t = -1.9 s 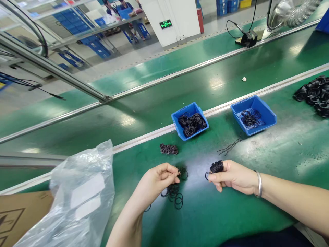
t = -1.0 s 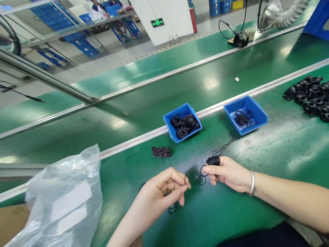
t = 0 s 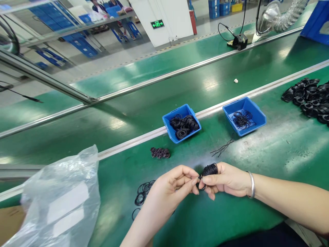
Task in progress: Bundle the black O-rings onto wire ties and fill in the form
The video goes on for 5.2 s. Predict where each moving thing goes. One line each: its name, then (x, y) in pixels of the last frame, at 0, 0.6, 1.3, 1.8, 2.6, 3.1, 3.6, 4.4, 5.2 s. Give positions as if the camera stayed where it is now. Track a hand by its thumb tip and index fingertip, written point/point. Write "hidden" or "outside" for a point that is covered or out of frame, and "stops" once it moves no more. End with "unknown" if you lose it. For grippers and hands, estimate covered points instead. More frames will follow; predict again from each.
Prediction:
bundle of black O-rings: (210, 170) (212, 160) (211, 163) (209, 168) (210, 166) (210, 167) (209, 167) (209, 175) (209, 172)
left hand: (199, 180)/(198, 182) (196, 180)/(200, 187) (175, 182)/(179, 186) (198, 192)/(199, 196) (199, 180)/(202, 182) (162, 178)/(160, 182) (169, 179)/(172, 184) (185, 184)/(187, 186) (169, 213)/(174, 216)
right hand: (203, 182)/(201, 189) (206, 170)/(208, 174) (205, 172)/(208, 176) (203, 180)/(205, 186) (204, 177)/(204, 184) (204, 179)/(201, 179) (203, 180)/(208, 183) (202, 193)/(206, 194) (202, 187)/(209, 189)

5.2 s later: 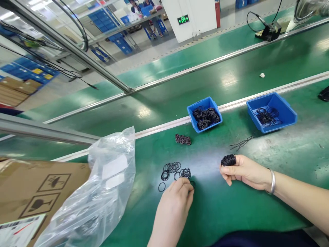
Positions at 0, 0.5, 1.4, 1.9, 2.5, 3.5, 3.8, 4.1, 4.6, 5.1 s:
bundle of black O-rings: (228, 161) (227, 161) (229, 158) (226, 169) (214, 180) (207, 169) (209, 169) (212, 171) (207, 169) (207, 170)
black wire tie: hidden hidden hidden hidden hidden hidden hidden (237, 146) (231, 146) (220, 168)
left hand: (189, 189)/(192, 194) (210, 191)/(204, 195) (212, 171)/(214, 158) (228, 173)/(236, 167) (226, 183)/(229, 176) (219, 167)/(218, 164) (221, 168)/(220, 166) (224, 169)/(222, 168) (221, 168)/(218, 168) (220, 167)/(222, 170)
right hand: (222, 172)/(227, 176) (221, 172)/(221, 177) (224, 171)/(220, 170) (220, 182)/(214, 177) (216, 198)/(209, 190) (252, 141)/(251, 144) (246, 140)/(248, 142) (239, 138)/(241, 139) (231, 129)/(239, 130) (216, 165)/(224, 160)

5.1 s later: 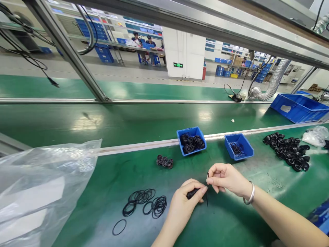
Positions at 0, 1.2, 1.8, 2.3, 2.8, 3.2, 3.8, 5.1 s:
bundle of black O-rings: (193, 193) (175, 205) (187, 201) (194, 198) (199, 196) (203, 200) (199, 199) (203, 216)
black wire tie: (208, 187) (215, 188) (210, 196) (211, 204) (217, 200) (220, 199) (208, 192) (210, 207)
left hand: (206, 189)/(206, 194) (186, 192)/(186, 200) (207, 191)/(204, 199) (184, 176)/(199, 171) (195, 180)/(205, 173) (208, 191)/(214, 185) (197, 188)/(206, 181) (203, 201)/(213, 197)
right hand: (206, 183)/(211, 181) (221, 188)/(222, 194) (212, 197)/(213, 203) (211, 205)/(210, 208) (213, 205)/(211, 208) (216, 205)/(214, 208) (214, 189)/(213, 194) (217, 214)/(215, 212)

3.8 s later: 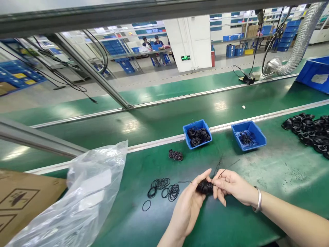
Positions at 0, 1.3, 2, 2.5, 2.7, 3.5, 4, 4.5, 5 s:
bundle of black O-rings: (205, 187) (207, 203) (209, 209) (210, 185) (210, 183) (191, 137) stops
black wire tie: (212, 183) (210, 198) (215, 190) (221, 182) (221, 182) (200, 142) (190, 125) stops
bunch of loose black O-rings: (163, 188) (163, 188) (163, 188) (163, 188) (163, 188) (163, 188) (163, 188) (163, 188) (157, 195)
left hand: (197, 180)/(209, 173) (201, 193)/(212, 189) (209, 201)/(215, 206) (208, 209)/(218, 202) (208, 206)/(216, 195) (190, 124)/(192, 131) (183, 131)/(181, 127) (151, 196)/(153, 196) (148, 203)/(152, 203)
right hand: (215, 181)/(216, 184) (215, 205)/(214, 203) (219, 205)/(217, 209) (212, 187)/(219, 192) (214, 183)/(216, 195) (205, 156)/(208, 164) (210, 168)/(215, 176) (182, 188)/(183, 193) (167, 186)/(161, 185)

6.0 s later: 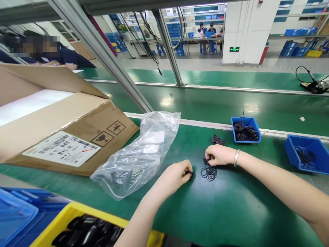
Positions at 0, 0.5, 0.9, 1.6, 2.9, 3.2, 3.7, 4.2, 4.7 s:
bunch of loose black O-rings: (204, 172) (211, 167) (213, 165) (213, 166) (208, 175) (209, 177) (211, 180) (211, 181) (226, 179)
left hand: (189, 175)/(192, 173) (207, 165)/(209, 164) (210, 160)/(209, 153) (211, 161)/(211, 154) (198, 176)/(205, 174) (200, 181)/(206, 181) (202, 184)/(208, 180) (203, 183)/(207, 185) (218, 184)/(222, 181)
right hand: (211, 164)/(209, 163) (213, 160)/(214, 157) (210, 156)/(212, 159) (212, 159)/(214, 164) (214, 173)/(213, 169) (215, 171)/(214, 169) (215, 176)/(212, 172) (219, 177)/(215, 176) (227, 172)/(227, 169)

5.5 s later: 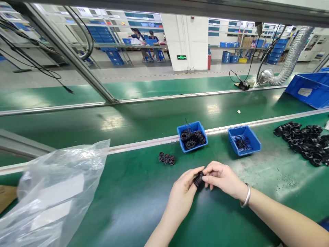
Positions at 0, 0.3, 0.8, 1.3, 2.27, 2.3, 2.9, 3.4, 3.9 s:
bunch of loose black O-rings: (199, 179) (198, 182) (196, 189) (196, 191) (196, 192) (196, 192) (190, 190) (195, 191) (196, 192)
left hand: (198, 181)/(203, 169) (195, 183)/(203, 177) (191, 188)/(201, 182) (190, 189)/(200, 183) (190, 189)/(201, 183) (190, 189)/(201, 183) (190, 187)/(198, 178) (191, 188)/(201, 180) (189, 190)/(203, 182)
right hand: (203, 180)/(204, 178) (200, 185)/(205, 185) (201, 190)/(203, 191) (202, 190)/(204, 192) (201, 196)/(203, 191) (201, 195)/(204, 191) (211, 168)/(212, 173) (201, 191)/(201, 189) (204, 186)/(208, 192)

